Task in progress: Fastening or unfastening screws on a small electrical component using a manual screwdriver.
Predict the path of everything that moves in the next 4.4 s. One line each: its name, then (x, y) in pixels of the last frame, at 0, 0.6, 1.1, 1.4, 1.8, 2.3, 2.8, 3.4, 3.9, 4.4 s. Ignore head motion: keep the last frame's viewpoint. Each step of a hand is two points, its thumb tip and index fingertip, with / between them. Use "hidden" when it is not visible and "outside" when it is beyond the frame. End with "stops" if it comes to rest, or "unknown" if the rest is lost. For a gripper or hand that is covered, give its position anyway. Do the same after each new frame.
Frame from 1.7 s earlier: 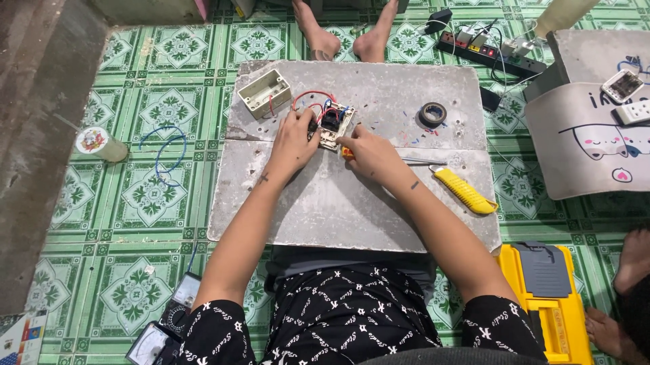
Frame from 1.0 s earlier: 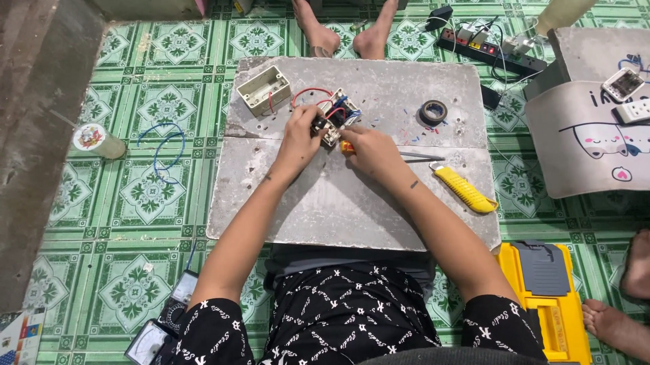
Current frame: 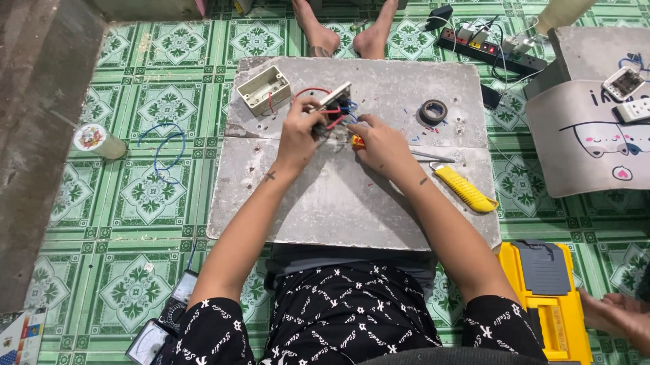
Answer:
white socket plate assembly with black module and wires: (333, 109) (325, 115) (335, 122) (336, 122) (341, 126) stops
yellow and red screwdriver: (404, 152) (394, 155) (414, 145) (400, 127) (433, 170) (421, 202) (417, 202) (412, 195) (402, 193) (401, 190)
left hand: (333, 126)/(322, 124) (311, 122)/(308, 116) (321, 135)/(320, 126) (325, 141)/(322, 132) (337, 147)/(338, 135) (335, 145)/(335, 130) (349, 150)/(349, 134) (351, 152)/(351, 138) (344, 156)/(345, 141) (344, 157)/(345, 141)
right hand: (361, 151)/(351, 128) (348, 163)/(333, 143) (374, 143)/(368, 129) (386, 118)/(374, 102) (454, 162)/(453, 150) (438, 218)/(440, 200) (434, 218)/(430, 200) (426, 216)/(425, 200) (412, 211)/(416, 196) (409, 207)/(415, 191)

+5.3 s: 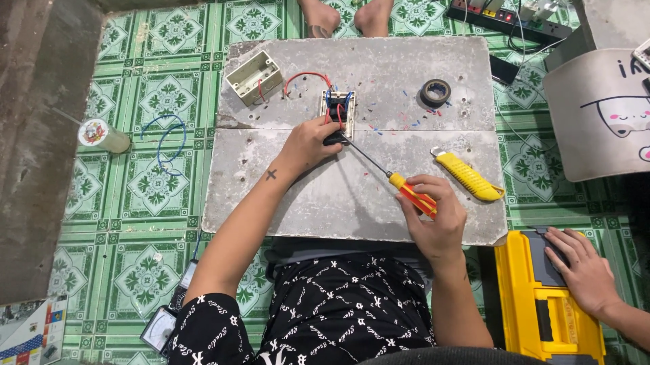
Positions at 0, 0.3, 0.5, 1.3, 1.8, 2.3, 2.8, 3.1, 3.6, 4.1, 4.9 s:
yellow and red screwdriver: (391, 176) (391, 177) (390, 178) (388, 172) (388, 168) (389, 162) (388, 164) (388, 168) (386, 168) (385, 167) (390, 165)
right hand: (397, 193)/(414, 190) (398, 194)/(414, 189) (398, 193)/(417, 192) (392, 189)/(422, 178) (394, 187)/(423, 174) (410, 184)/(438, 160) (410, 185)/(443, 165) (403, 187)/(441, 164) (398, 188)/(437, 165) (402, 190)/(438, 169) (395, 186)/(434, 166)

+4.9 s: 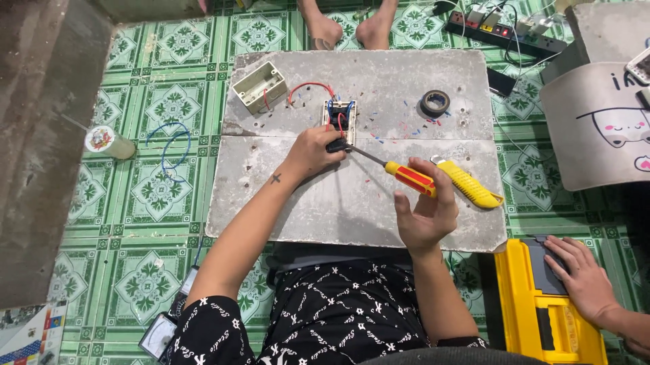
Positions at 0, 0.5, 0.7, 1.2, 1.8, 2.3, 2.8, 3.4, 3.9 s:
right hand: (397, 190)/(435, 170) (403, 190)/(434, 169) (402, 191)/(433, 170) (403, 191)/(428, 172) (402, 187)/(437, 169) (401, 188)/(431, 171) (401, 187)/(421, 178) (404, 190)/(431, 171) (408, 189)/(420, 183)

